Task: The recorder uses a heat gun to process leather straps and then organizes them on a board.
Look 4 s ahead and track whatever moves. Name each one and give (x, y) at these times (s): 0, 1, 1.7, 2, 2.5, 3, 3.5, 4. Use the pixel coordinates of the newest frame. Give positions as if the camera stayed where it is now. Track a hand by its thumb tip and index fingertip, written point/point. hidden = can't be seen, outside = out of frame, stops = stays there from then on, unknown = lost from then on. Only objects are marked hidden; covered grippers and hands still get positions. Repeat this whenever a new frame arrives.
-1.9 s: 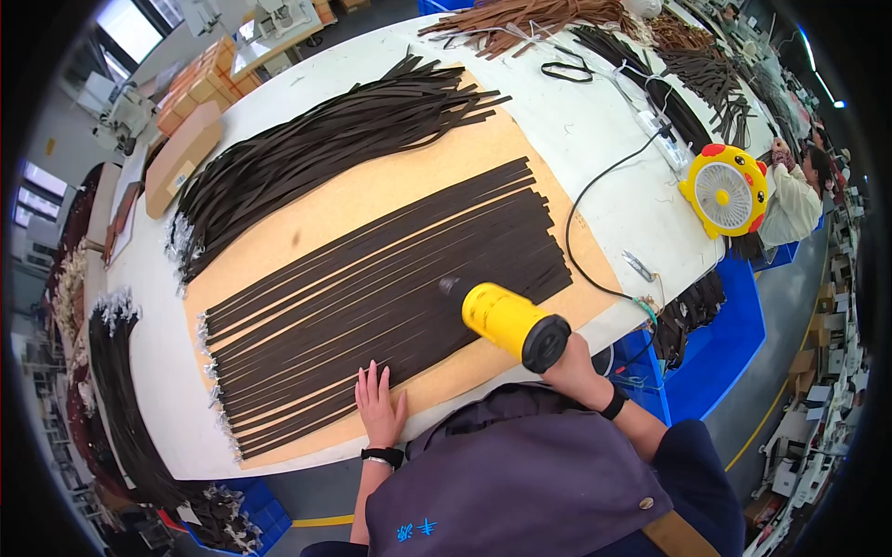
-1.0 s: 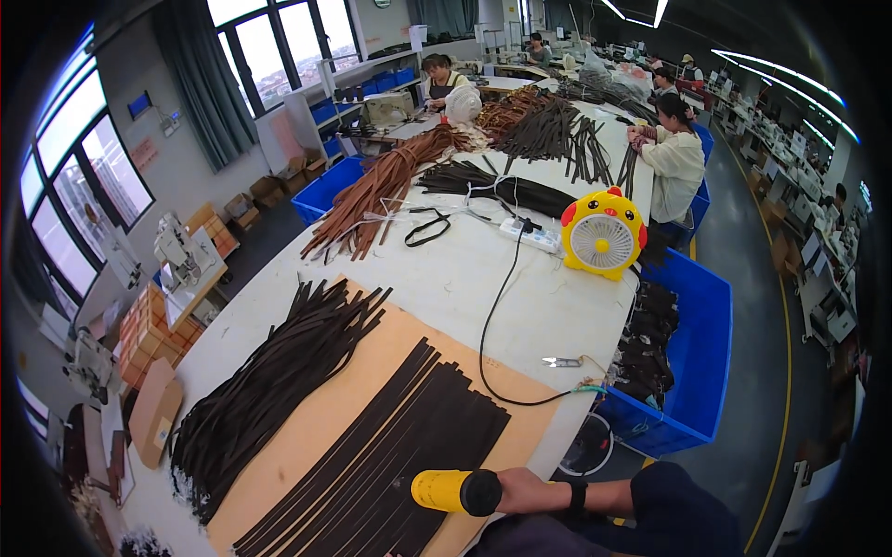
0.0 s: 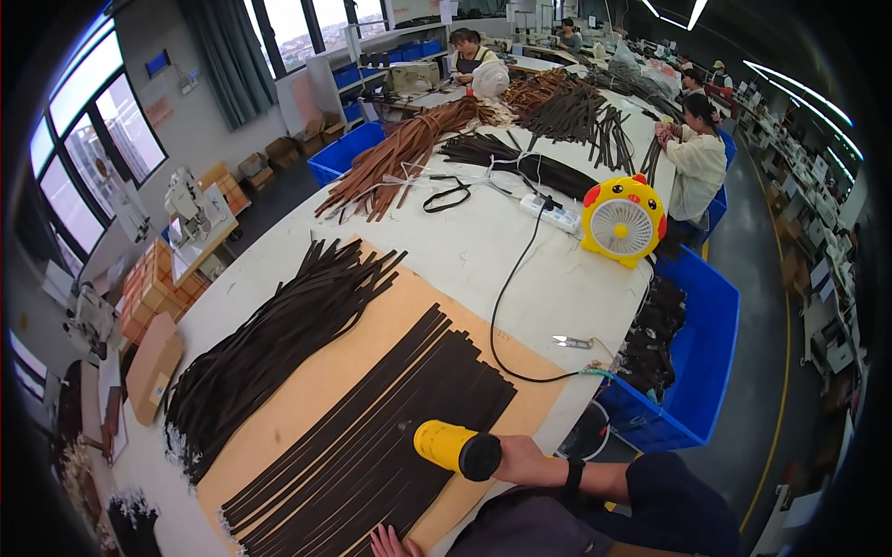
yellow heat gun: (454, 447) (465, 449) (487, 519) (470, 522) (455, 448) (475, 277) (483, 251) (477, 257)
bundle of dark leather straps: (369, 453) (369, 453) (369, 453) (369, 453) (369, 453) (369, 453) (369, 453) (370, 478)
left hand: (409, 539)/(390, 527) (412, 538)/(397, 523) (414, 536)/(393, 521) (410, 536)/(388, 521) (406, 539)/(385, 526) (437, 455)/(408, 436) (450, 460)/(421, 445) outside
right hand: (478, 466)/(474, 441) (493, 470)/(493, 458) (519, 524)/(518, 508) (504, 533)/(501, 516) (480, 479)/(475, 457) (498, 306)/(494, 284) (504, 265)/(495, 251) (393, 421)/(376, 406)

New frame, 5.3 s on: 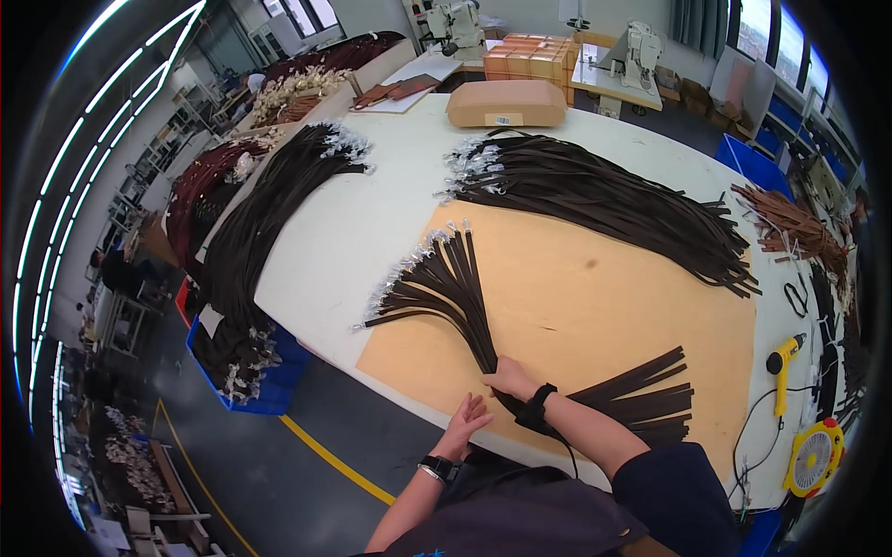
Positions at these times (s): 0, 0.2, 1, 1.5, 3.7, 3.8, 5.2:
bundle of dark leather straps: (495, 373) (439, 373) (296, 342) (353, 260) (348, 240) (332, 247) (341, 218)
left hand: (486, 414)/(471, 392) (440, 397)/(447, 381) (231, 404)/(235, 384) (295, 310)/(291, 301) (292, 312)/(285, 293) (285, 347)/(272, 328) (340, 220)/(343, 215)
right hand: (481, 378)/(491, 375) (407, 341)/(412, 347) (305, 256)/(291, 260) (374, 212)/(378, 218) (384, 201)/(400, 200) (375, 246)/(382, 242) (480, 402)/(486, 410)

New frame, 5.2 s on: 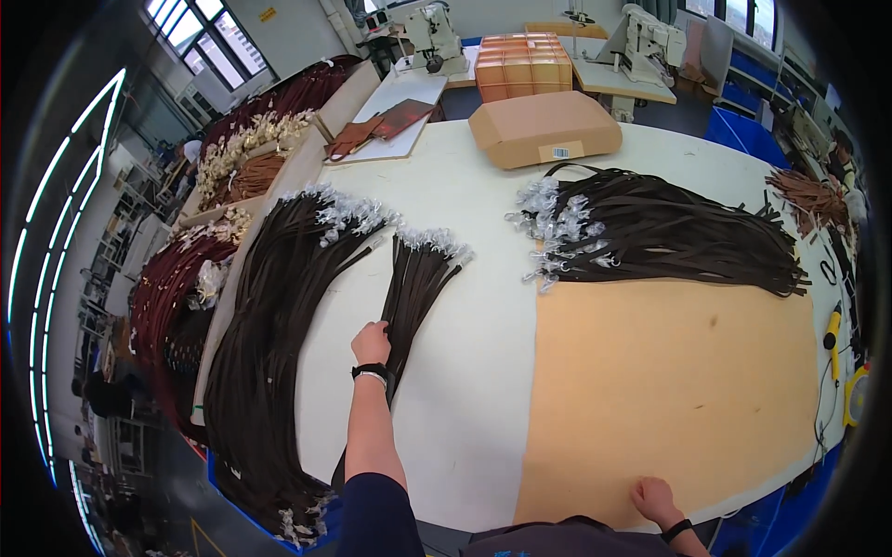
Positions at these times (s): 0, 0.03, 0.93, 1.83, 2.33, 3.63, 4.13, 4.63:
bundle of dark leather straps: (399, 341) (402, 337) (568, 328) stops
large pile of dark leather straps: (666, 234) (666, 234) (666, 234) (666, 234) (666, 234) (688, 261) (705, 263) (677, 261)
bundle of dark leather straps: hidden hidden hidden hidden hidden hidden (704, 386) (701, 420)
left hand: (385, 334)/(386, 325) (388, 331)/(389, 323) (491, 404)/(486, 404) (710, 507)/(710, 504) (749, 470)/(759, 455) (673, 391)/(664, 349) (665, 370)/(676, 345) (689, 426)/(695, 412)
right hand: (633, 491)/(638, 494) (633, 493)/(639, 495) (623, 480)/(627, 478) (699, 486)/(696, 479) (791, 449)/(790, 444) (707, 348)/(703, 333) (722, 342)/(721, 307) (667, 282)/(662, 259)

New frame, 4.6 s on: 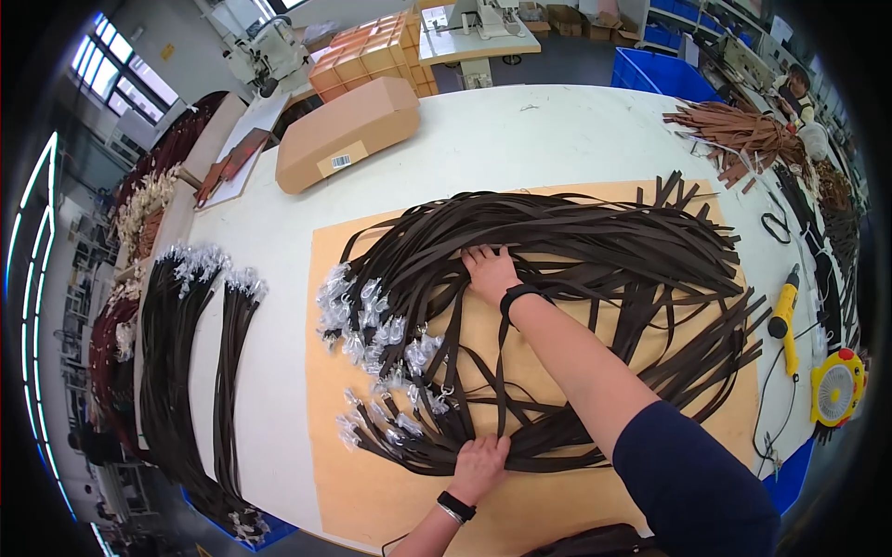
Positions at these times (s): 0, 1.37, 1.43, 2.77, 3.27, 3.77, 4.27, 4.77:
large pile of dark leather straps: (523, 240) (538, 243) (530, 246) (536, 235) (543, 215) (543, 215) (543, 215) (535, 223)
bundle of dark leather straps: (544, 443) (561, 447) (554, 454) (576, 475) (595, 461) (569, 473) stops
small handful of dark leather straps: hidden hidden hidden hidden hidden hidden (396, 408) (410, 396)
left hand: (497, 460)/(500, 446) (423, 372)/(445, 342) (420, 359)/(432, 333) (380, 329)/(386, 309) (583, 469)/(575, 443) (461, 415)/(451, 415) (375, 356)/(357, 338) (365, 306)/(355, 264)
right hand: (474, 280)/(467, 251) (546, 425)/(550, 414) (561, 445)/(570, 431) (631, 269)/(624, 256) (655, 376)/(670, 381) (652, 368)/(657, 365) (405, 408)/(416, 401) (410, 391)/(406, 393)

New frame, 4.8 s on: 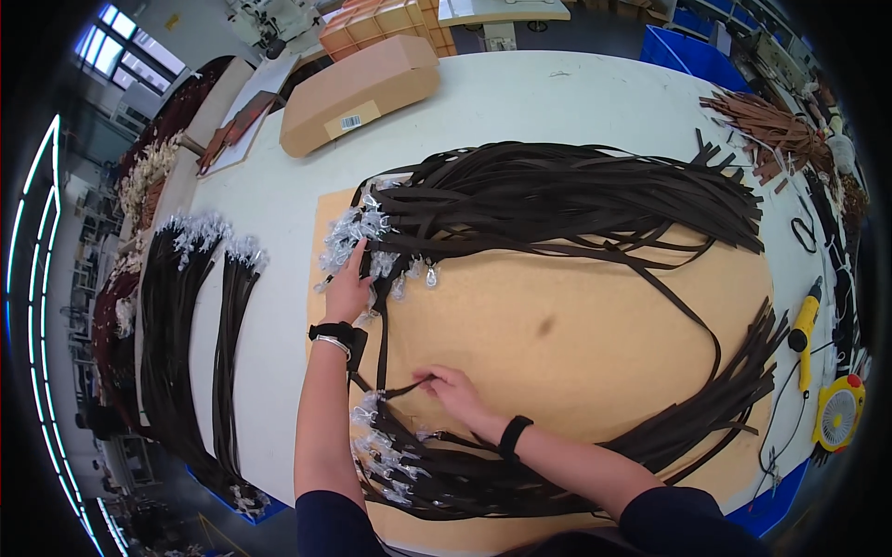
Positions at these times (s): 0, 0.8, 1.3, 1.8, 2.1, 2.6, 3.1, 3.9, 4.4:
bundle of dark leather straps: (585, 473) (585, 473) (585, 473) (585, 473) (585, 473) (585, 473) (581, 463) (559, 315) (552, 315)
small handful of dark leather straps: (418, 384) (564, 411) (550, 534) hidden hidden (582, 262) hidden hidden hidden
left hand: (372, 284)/(362, 238) (442, 313)/(438, 264) (484, 539)/(489, 520) outside unknown
right hand: (419, 379)/(414, 380) (561, 415)/(559, 425) outside/(556, 546) unknown

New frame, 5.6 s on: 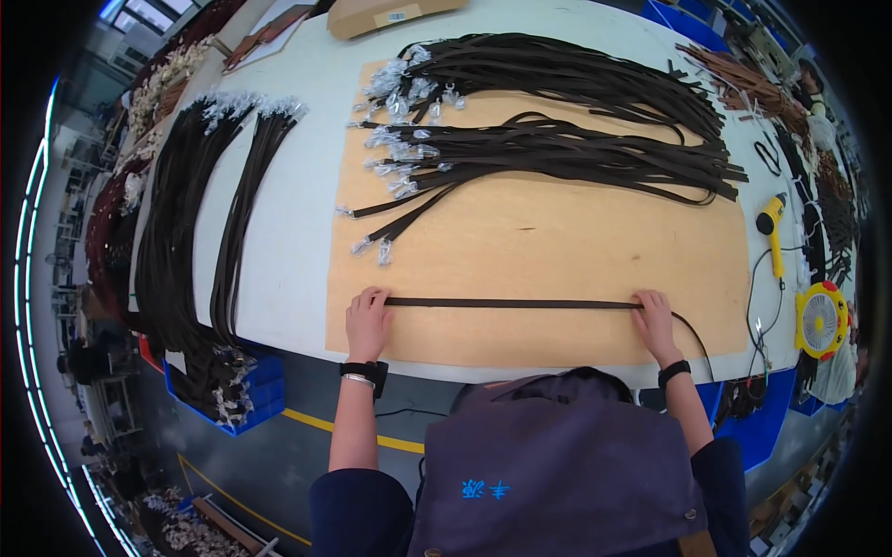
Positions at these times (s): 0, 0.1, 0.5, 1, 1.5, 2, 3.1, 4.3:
single dark leather strap with clasp: (516, 302) (510, 301) (536, 304) (562, 309) (566, 311) (557, 321) stops
single dark leather strap with clasp: hidden hidden hidden hidden hidden hidden (534, 160) (548, 227)
left hand: (387, 310)/(385, 292) (380, 313)/(379, 298) (358, 317)/(357, 309) (352, 314)/(350, 305) (465, 344)/(467, 309) (480, 343)/(487, 313) (417, 166)/(416, 150) (341, 249)/(340, 255)
right hand: (637, 312)/(638, 294) (636, 307)/(634, 297) (667, 307)/(665, 302) (693, 326)/(696, 313) (635, 313)/(641, 310) (679, 309)/(674, 331) (552, 165)/(555, 158) (709, 229)/(709, 225)

